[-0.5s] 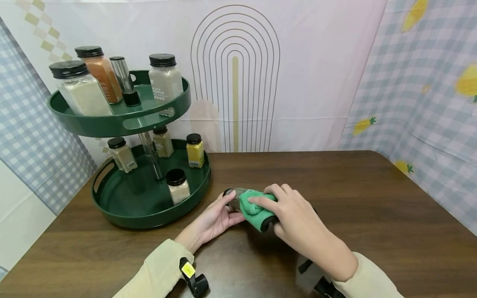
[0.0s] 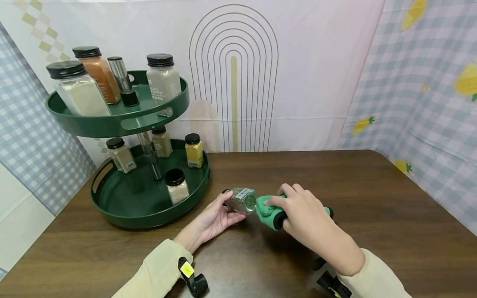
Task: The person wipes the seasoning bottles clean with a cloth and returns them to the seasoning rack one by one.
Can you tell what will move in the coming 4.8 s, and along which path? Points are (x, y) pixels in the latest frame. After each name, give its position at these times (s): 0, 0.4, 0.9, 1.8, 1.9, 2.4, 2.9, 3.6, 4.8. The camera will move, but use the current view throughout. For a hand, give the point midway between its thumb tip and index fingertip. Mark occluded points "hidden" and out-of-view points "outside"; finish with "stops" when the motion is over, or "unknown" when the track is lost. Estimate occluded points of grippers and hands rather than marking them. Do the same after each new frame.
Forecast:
glass jar of green herbs: (241, 200) (239, 200) (241, 200) (240, 201) (240, 201) (237, 200) (243, 201) (173, 188) (161, 190)
green cleaning cloth: (270, 211) (266, 201) (277, 208) (265, 218) (269, 216) (264, 210) (275, 223) (298, 231) (298, 231)
left hand: (237, 193) (238, 194) (237, 193) (238, 195) (237, 195) (237, 195) (237, 188) (185, 175) (167, 185)
right hand: (280, 207) (280, 196) (284, 202) (268, 217) (272, 214) (269, 208) (276, 222) (185, 239) (193, 205)

